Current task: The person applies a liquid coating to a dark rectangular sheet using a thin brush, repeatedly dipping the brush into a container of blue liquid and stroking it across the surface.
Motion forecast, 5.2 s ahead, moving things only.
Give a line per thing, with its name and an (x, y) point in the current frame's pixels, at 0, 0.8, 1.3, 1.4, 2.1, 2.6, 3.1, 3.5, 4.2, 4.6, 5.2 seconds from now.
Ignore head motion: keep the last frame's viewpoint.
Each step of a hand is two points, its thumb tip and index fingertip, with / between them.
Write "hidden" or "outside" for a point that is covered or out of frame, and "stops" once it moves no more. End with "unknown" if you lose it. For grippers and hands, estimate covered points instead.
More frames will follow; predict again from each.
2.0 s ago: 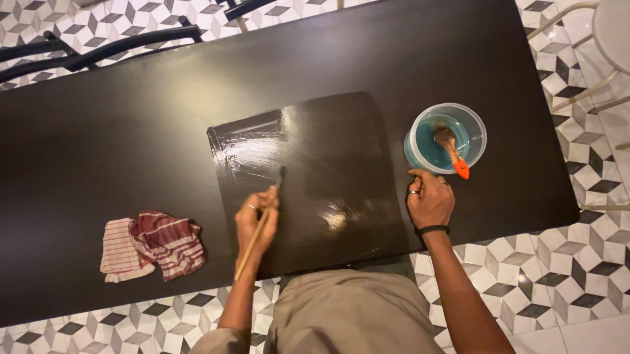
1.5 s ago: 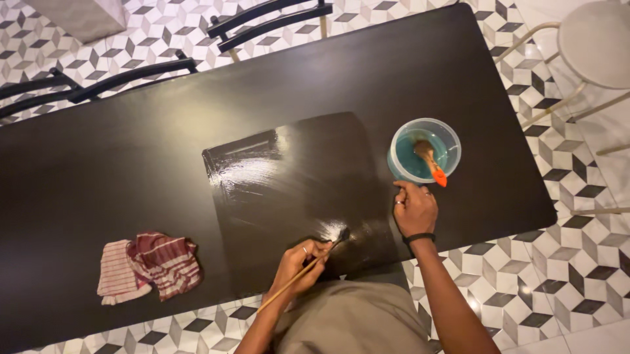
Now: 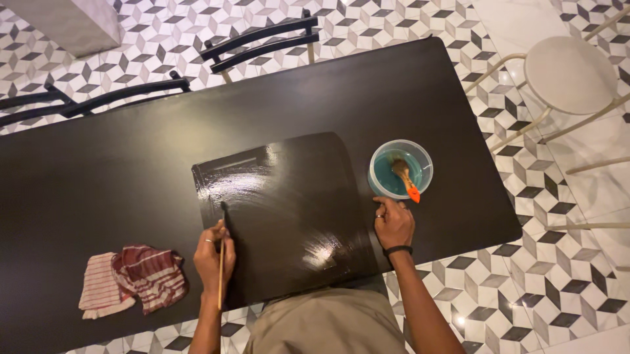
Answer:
thin wooden-handled paintbrush: (222, 257) (287, 292) (221, 271) (209, 270) (262, 298) (267, 295) (207, 280) (219, 289) (281, 301) (254, 294) (213, 285)
left hand: (226, 235)/(222, 230) (306, 281)/(302, 283) (241, 248)/(238, 248) (224, 247)/(223, 246) (277, 274)/(276, 271) (284, 277)/(285, 277) (219, 256)/(217, 255) (232, 262)/(231, 265) (299, 284)/(297, 284) (275, 275)/(274, 275) (228, 261)/(226, 257)

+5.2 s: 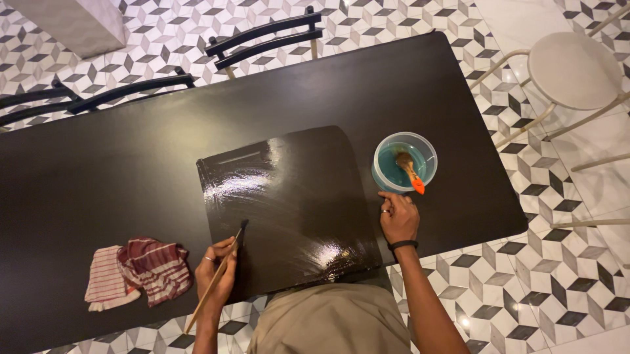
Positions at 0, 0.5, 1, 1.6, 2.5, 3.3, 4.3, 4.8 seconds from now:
thin wooden-handled paintbrush: (218, 276) (225, 276) (251, 287) (282, 297) (288, 299) (288, 298) (294, 300) (235, 285)
left hand: (232, 253)/(231, 249) (238, 251)/(237, 250) (268, 264)/(269, 258) (299, 275)/(294, 273) (305, 276)/(304, 270) (308, 277)/(308, 270) (314, 284)/(315, 279) (248, 260)/(248, 260)

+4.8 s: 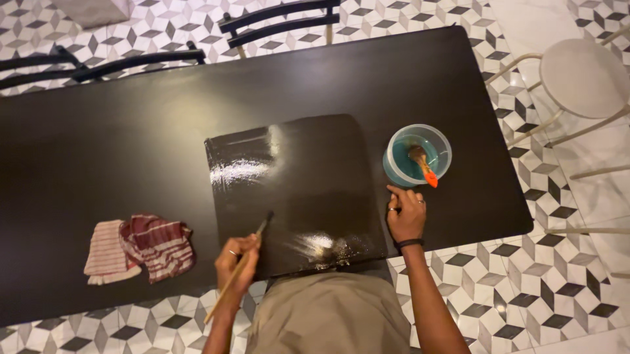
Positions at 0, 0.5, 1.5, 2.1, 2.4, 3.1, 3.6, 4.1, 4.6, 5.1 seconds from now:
thin wooden-handled paintbrush: (239, 267) (239, 275) (236, 318) (212, 344) (211, 351) (215, 290) (226, 241) (247, 184) (323, 177) (207, 203)
left hand: (253, 243)/(253, 244) (246, 251)/(247, 249) (245, 292)/(243, 288) (225, 311)/(222, 306) (224, 314)/(221, 312) (225, 267)/(223, 262) (230, 223)/(229, 220) (249, 169)/(248, 163) (327, 163)/(327, 160) (213, 183)/(212, 183)

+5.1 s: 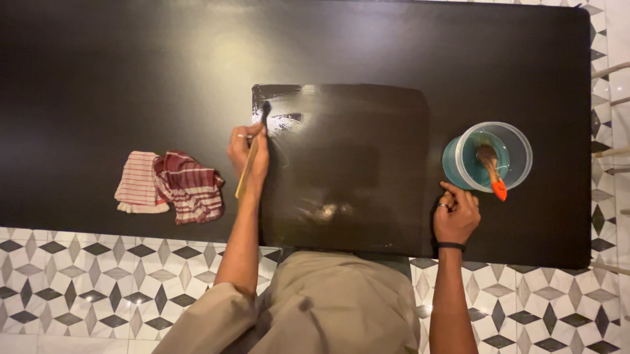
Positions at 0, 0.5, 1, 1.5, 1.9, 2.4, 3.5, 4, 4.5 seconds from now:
thin wooden-handled paintbrush: (252, 150) (332, 184) (296, 189) (296, 229) (287, 262) (267, 276) (246, 281) (281, 265) (290, 252)
left hand: (262, 131)/(261, 130) (339, 165)/(341, 161) (303, 170)/(302, 164) (307, 202)/(304, 201) (302, 242)/(299, 240) (280, 258)/(279, 254) (257, 255)/(255, 252) (295, 248)/(296, 243) (302, 227)/(306, 224)
right hand: (448, 195)/(444, 184) (448, 195)/(443, 183) (446, 195)/(443, 183) (446, 194)/(443, 183) (444, 195)/(441, 184) (442, 194)/(439, 183) (432, 207)/(433, 192) stops

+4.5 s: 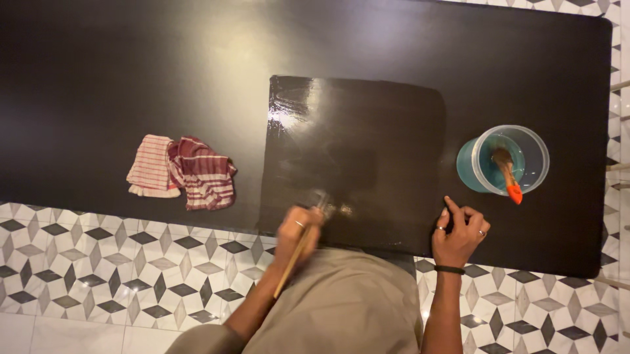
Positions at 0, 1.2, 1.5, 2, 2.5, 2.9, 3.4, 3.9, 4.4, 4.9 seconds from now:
thin wooden-handled paintbrush: (300, 247) (347, 245) (269, 162) (363, 239) (296, 156) (247, 108) (225, 122) (208, 192) (206, 237) (241, 192)
left hand: (314, 223)/(318, 220) (368, 235)/(373, 230) (282, 146)/(282, 144) (381, 220)/(387, 216) (314, 148)/(317, 144) (264, 96)/(266, 93) (249, 117)/(250, 112) (234, 190)/(239, 184) (235, 233)/(238, 228) (260, 177)/(262, 174)
right hand: (445, 212)/(446, 199) (446, 212)/(448, 199) (446, 212)/(448, 198) (446, 211)/(448, 199) (446, 211)/(448, 199) (446, 212)/(447, 200) (447, 212)/(449, 200) (448, 212)/(448, 201) (450, 214)/(450, 203) (438, 228)/(450, 209)

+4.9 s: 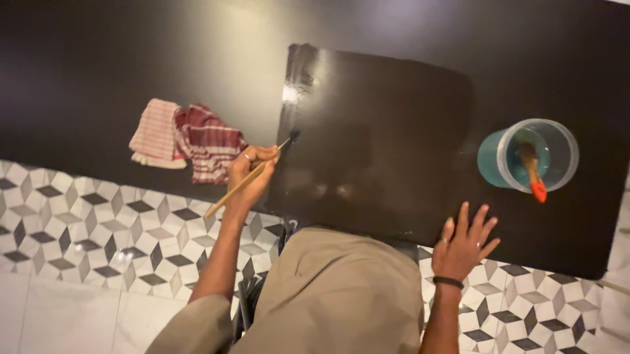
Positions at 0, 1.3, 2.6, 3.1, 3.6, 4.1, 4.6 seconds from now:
thin wooden-handled paintbrush: (252, 174) (383, 211) (404, 162) (345, 113) (351, 111) (428, 119) (401, 144)
left hand: (273, 160)/(275, 156) (400, 200)/(404, 195) (419, 144)/(423, 142) (360, 102)/(362, 96) (357, 93)/(360, 86) (444, 102)/(445, 97) (421, 146)/(426, 145)
right hand: (450, 222)/(465, 204) (421, 251)/(445, 216) (464, 190)/(476, 187) stops

